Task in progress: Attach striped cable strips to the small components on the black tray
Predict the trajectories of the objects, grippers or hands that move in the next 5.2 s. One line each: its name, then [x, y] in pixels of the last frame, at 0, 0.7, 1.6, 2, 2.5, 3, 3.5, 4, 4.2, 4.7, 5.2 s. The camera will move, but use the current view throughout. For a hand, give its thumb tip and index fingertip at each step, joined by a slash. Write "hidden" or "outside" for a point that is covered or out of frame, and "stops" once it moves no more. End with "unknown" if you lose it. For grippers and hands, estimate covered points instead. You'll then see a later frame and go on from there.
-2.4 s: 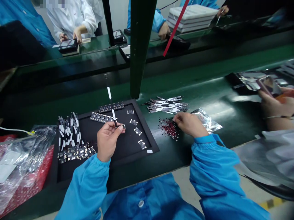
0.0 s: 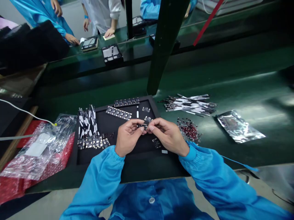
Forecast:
striped cable strip with small circuit board: [138, 117] [137, 119] [138, 120] [140, 120] [138, 121] [101, 127] stops
panel strip of small circuit boards: [119, 113] [119, 113] [119, 113] [119, 113] [119, 113] [119, 113] [119, 113] [122, 115] [122, 115] [149, 132] [145, 134]
left hand: [146, 127]/[143, 123] [147, 127]/[137, 116] [147, 129]/[139, 117] [148, 130]/[139, 116] [149, 132]/[140, 116] [114, 140]/[111, 129] [110, 140]/[110, 133] [118, 121]/[124, 112] [117, 119]/[124, 114] [146, 136]/[149, 125] [143, 135]/[139, 138]
right hand: [149, 127]/[149, 130] [148, 127]/[149, 130] [148, 130]/[148, 132] [148, 131]/[148, 132] [147, 132]/[148, 134] [157, 123]/[156, 123] [176, 112]/[175, 112] [205, 107]/[203, 107] [195, 113]/[193, 113] [154, 124]/[157, 128] [142, 124]/[156, 131]

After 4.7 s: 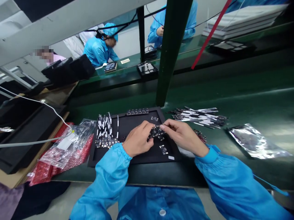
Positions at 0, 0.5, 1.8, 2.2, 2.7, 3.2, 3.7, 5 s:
panel strip of small circuit boards: [155, 132] [152, 134] [150, 140] [150, 137] [155, 132] [154, 134] [152, 142] [158, 136]
left hand: [153, 138]/[156, 129] [150, 137]/[147, 140] [144, 125]/[142, 130] [152, 127]/[150, 132] [154, 130]/[152, 135] [144, 118]/[141, 123] [154, 119]/[151, 125] [149, 129]/[147, 130]
right hand: [160, 126]/[163, 132] [150, 126]/[162, 134] [154, 122]/[163, 130] [154, 122]/[163, 130] [154, 123]/[165, 131] [160, 117]/[169, 127] [153, 127]/[161, 134] [158, 119]/[161, 128]

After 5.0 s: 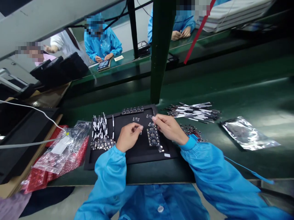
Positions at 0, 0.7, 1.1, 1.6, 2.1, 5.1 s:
panel strip of small circuit boards: [153, 135] [154, 130] [155, 128] [156, 128] [156, 120] hidden
clear plastic bag with white label: [60, 146] [60, 146] [60, 146] [60, 146] [60, 146] [60, 153]
left hand: [144, 128]/[143, 129] [146, 122]/[143, 129] [148, 119]/[147, 121] [154, 125]/[150, 131] [154, 140]/[148, 133] [54, 162]/[55, 168]
right hand: [153, 118]/[156, 127] [156, 117]/[164, 126] [159, 114]/[167, 123] [153, 120]/[161, 128] [156, 117]/[165, 125] unknown

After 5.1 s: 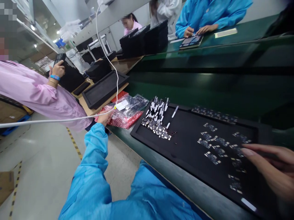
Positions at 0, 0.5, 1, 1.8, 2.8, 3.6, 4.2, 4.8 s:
panel strip of small circuit boards: [214, 116] [214, 116] [214, 116] [218, 110] [223, 153] [241, 160] [226, 154] [254, 150]
clear plastic bag with white label: [121, 106] [112, 93] [120, 103] [126, 101] stops
left hand: [114, 110]/[112, 114] [103, 73]/[103, 81] [114, 108]/[112, 112] [208, 114]/[211, 109] [255, 148]/[224, 143] [201, 135]/[193, 132] [251, 148]/[224, 149] [260, 150]/[248, 153]

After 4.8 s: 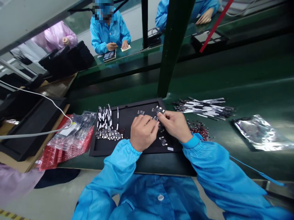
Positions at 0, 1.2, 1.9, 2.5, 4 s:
panel strip of small circuit boards: [158, 122] [161, 118] [167, 112] [171, 108] [156, 117]
left hand: [157, 122]/[156, 126] [159, 119]/[156, 124] [160, 111]/[154, 116] [140, 112]/[136, 115] [147, 134]/[142, 128]
right hand: [157, 115]/[166, 125] [159, 113]/[169, 123] [166, 107]/[169, 118] [168, 108]/[175, 119] [155, 124]/[162, 133]

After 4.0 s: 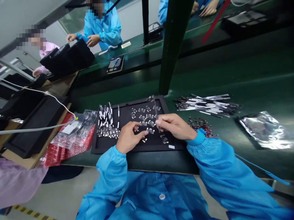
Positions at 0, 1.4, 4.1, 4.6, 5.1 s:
panel strip of small circuit boards: [157, 114] [152, 123] hidden hidden hidden
clear plastic bag with white label: [69, 130] [69, 130] [59, 128] [62, 122] [74, 125]
left hand: [148, 132]/[143, 126] [148, 122]/[143, 130] [41, 127]/[48, 126] [43, 126]/[51, 126] [72, 149]/[73, 149]

